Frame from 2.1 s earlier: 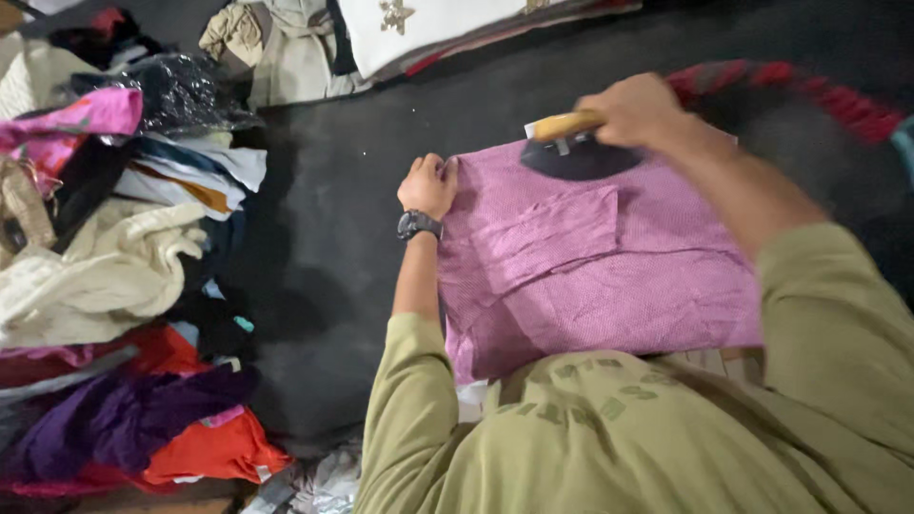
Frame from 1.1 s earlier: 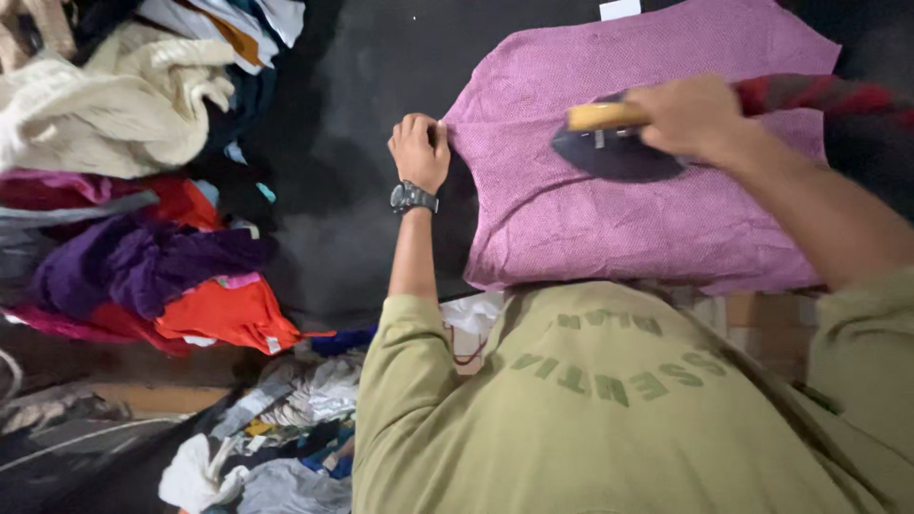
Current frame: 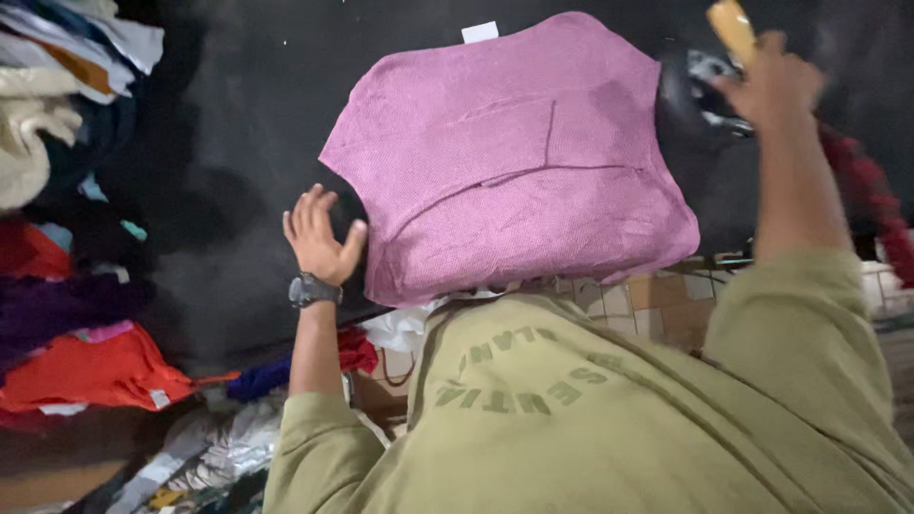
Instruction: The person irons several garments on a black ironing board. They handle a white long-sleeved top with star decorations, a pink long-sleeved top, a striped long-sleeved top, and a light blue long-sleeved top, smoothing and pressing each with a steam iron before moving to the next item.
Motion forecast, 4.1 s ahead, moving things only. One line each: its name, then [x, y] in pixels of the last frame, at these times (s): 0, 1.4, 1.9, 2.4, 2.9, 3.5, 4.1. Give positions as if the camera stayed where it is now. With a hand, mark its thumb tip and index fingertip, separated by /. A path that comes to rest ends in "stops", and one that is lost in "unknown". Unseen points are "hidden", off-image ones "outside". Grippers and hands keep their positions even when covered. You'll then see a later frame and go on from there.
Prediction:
pink knit long-sleeved top: [514, 168] [513, 140] [526, 141] [522, 144] [514, 156] [502, 132] [490, 128]
steam iron with wooden handle: [714, 83] [776, 87] stops
left hand: [364, 226]/[333, 198] [364, 196]/[338, 185] [379, 147]/[363, 155] [343, 161]/[348, 165] [224, 274]/[244, 255] [315, 93]/[308, 110] [290, 91]/[281, 100]
right hand: [704, 80]/[765, 44] [658, 130]/[682, 114] [690, 62]/[689, 65] [682, 114]/[681, 106] [775, 150]/[773, 132] [644, 18]/[657, 33] [650, 7]/outside

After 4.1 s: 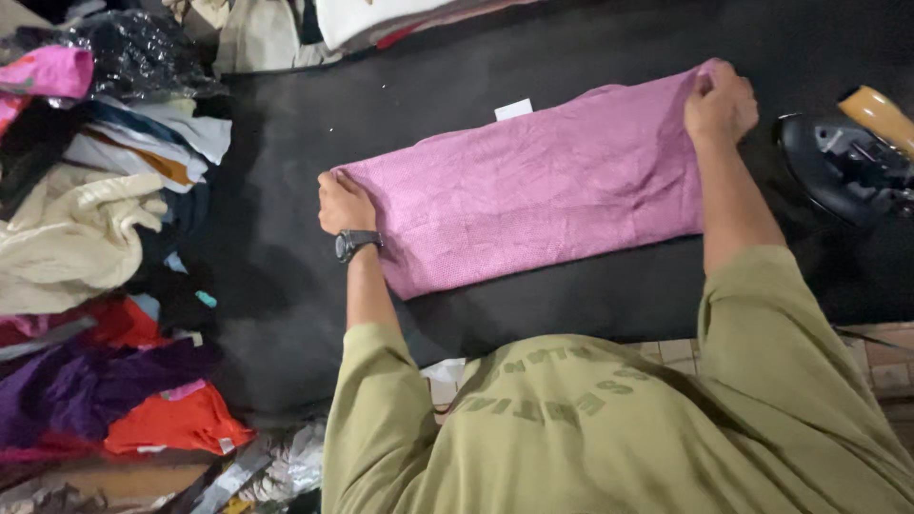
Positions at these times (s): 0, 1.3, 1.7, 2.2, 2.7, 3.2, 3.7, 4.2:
pink knit long-sleeved top: [528, 188] [527, 190] [524, 194] [511, 187] [529, 195] [554, 173] [547, 165] [536, 193]
steam iron with wooden handle: [850, 157] [663, 148] [671, 97] [614, 185] [550, 181] [367, 188] [418, 273] [522, 133]
left hand: [337, 167]/[330, 174] [362, 143]/[352, 146] [346, 152]/[333, 170] [361, 241]/[347, 244] [418, 273]/[407, 274] [434, 272]/[434, 273] [403, 293]/[408, 291] [388, 288]/[376, 278]
right hand: [701, 64]/[713, 55] [676, 137]/[686, 116] [668, 80]/[690, 64] [632, 171]/[610, 150] [566, 160]/[566, 140] [376, 165]/[372, 145] [463, 254]/[436, 240] [529, 117]/[539, 91]

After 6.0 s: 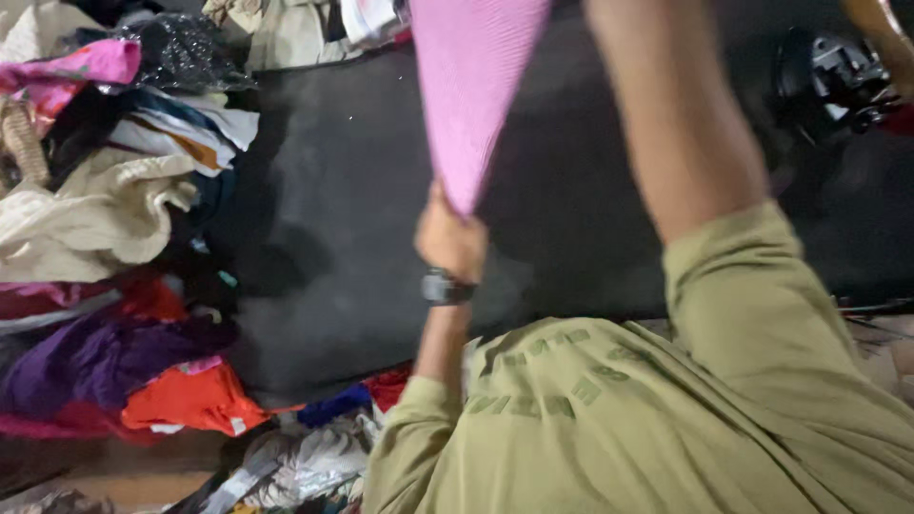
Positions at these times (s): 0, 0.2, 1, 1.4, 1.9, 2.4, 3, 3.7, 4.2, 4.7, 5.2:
pink knit long-sleeved top: [478, 71] [550, 91] [552, 179] [548, 183] [548, 183] [545, 180] [544, 185] [549, 180] [535, 185] stops
steam iron with wooden handle: [840, 74] [840, 74] [840, 74] [840, 74] [836, 92] [671, 141] [651, 100] [430, 169] [430, 275] [544, 179] [703, 136]
left hand: [460, 219]/[437, 178] [397, 209]/[406, 171] [407, 179]/[398, 184] [420, 179]/[410, 163] [417, 182]/[401, 164] [390, 236]/[382, 244] [397, 234]/[379, 231] [393, 253]/[390, 250] [336, 249]/[333, 245] [458, 261]/[429, 225] [423, 241]/[378, 222]

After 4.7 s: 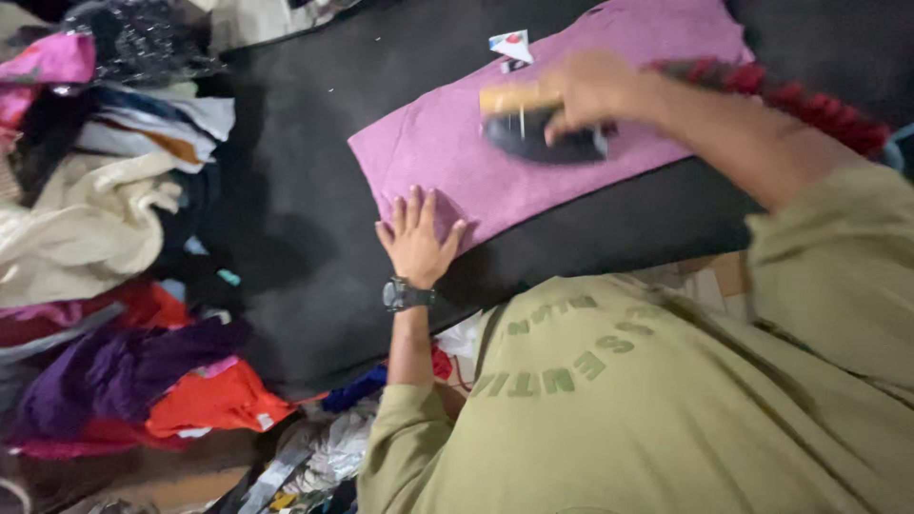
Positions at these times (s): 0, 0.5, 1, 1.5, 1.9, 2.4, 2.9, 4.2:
pink knit long-sleeved top: [528, 150] [528, 150] [542, 127] [550, 111] outside outside stops
steam iron with wooden handle: [546, 126] [712, 56] outside stops
multicolour striped long-sleeved top: [157, 131] [157, 131] [157, 131] [157, 131] [157, 131] [157, 131] [149, 127] [555, 161]
left hand: [463, 228]/[428, 194] [425, 211]/[374, 197] [417, 221]/[382, 234] [402, 179]/[392, 163] outside outside [205, 108]/[130, 98] [409, 238]/[379, 234]
right hand: [548, 143]/[526, 102] [700, 62]/[748, 22] [723, 74]/[776, 54] [735, 13]/outside outside outside [628, 203]/[648, 192] [712, 125]/[711, 116]

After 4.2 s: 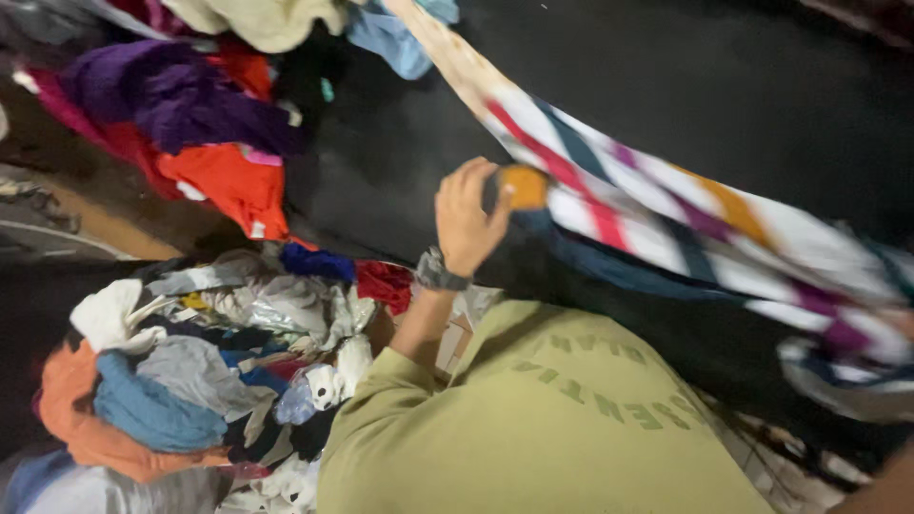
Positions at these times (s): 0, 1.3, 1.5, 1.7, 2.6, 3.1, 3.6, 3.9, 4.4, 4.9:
multicolour striped long-sleeved top: [685, 228] [673, 170] [669, 174] [666, 175] [719, 169] [704, 259] outside outside [687, 380] [660, 214]
left hand: [510, 189]/[491, 166] [257, 14]/outside [450, 123]/[440, 89] [491, 99]/[474, 58] [532, 221]/[548, 201] [679, 224]/[720, 213] [690, 256]/[748, 211] [779, 254]/[849, 241] [488, 209]/[467, 168] [586, 68]/[584, 48]
right hand: [825, 304]/[824, 295] outside [762, 247]/[788, 245] [735, 236]/[760, 220] [672, 190]/[659, 189] [663, 369]/[653, 325] outside outside outside outside

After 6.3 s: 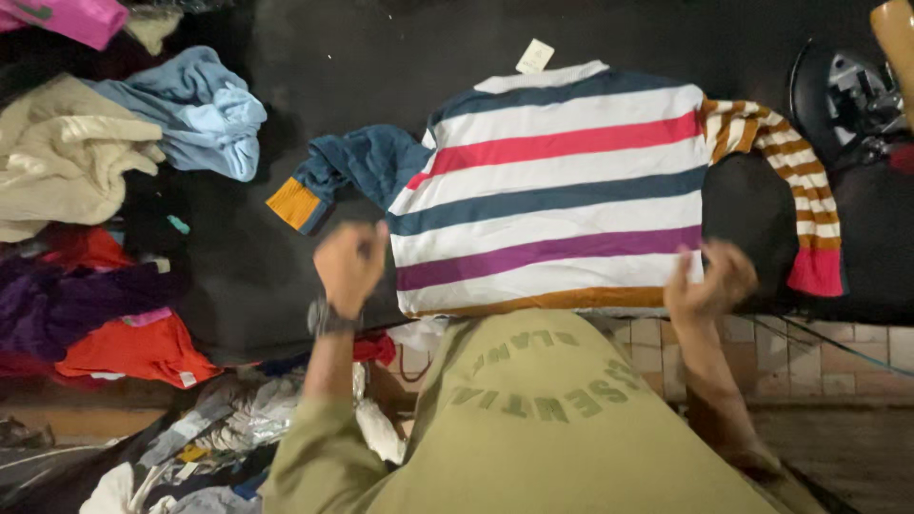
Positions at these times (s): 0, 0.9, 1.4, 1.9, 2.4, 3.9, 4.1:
left hand: [384, 229]/[370, 239] [487, 129]/[468, 97] [428, 199]/[426, 192] [430, 151]/[460, 158] [450, 150]/[431, 144] [356, 180]/[319, 164] [272, 206]/[258, 204]
right hand: [684, 250]/[703, 247] [578, 134]/[590, 103] [857, 215]/[844, 219] [747, 79]/[749, 82] [663, 77]/[663, 78] [670, 161]/[698, 119] [676, 186]/[703, 166]

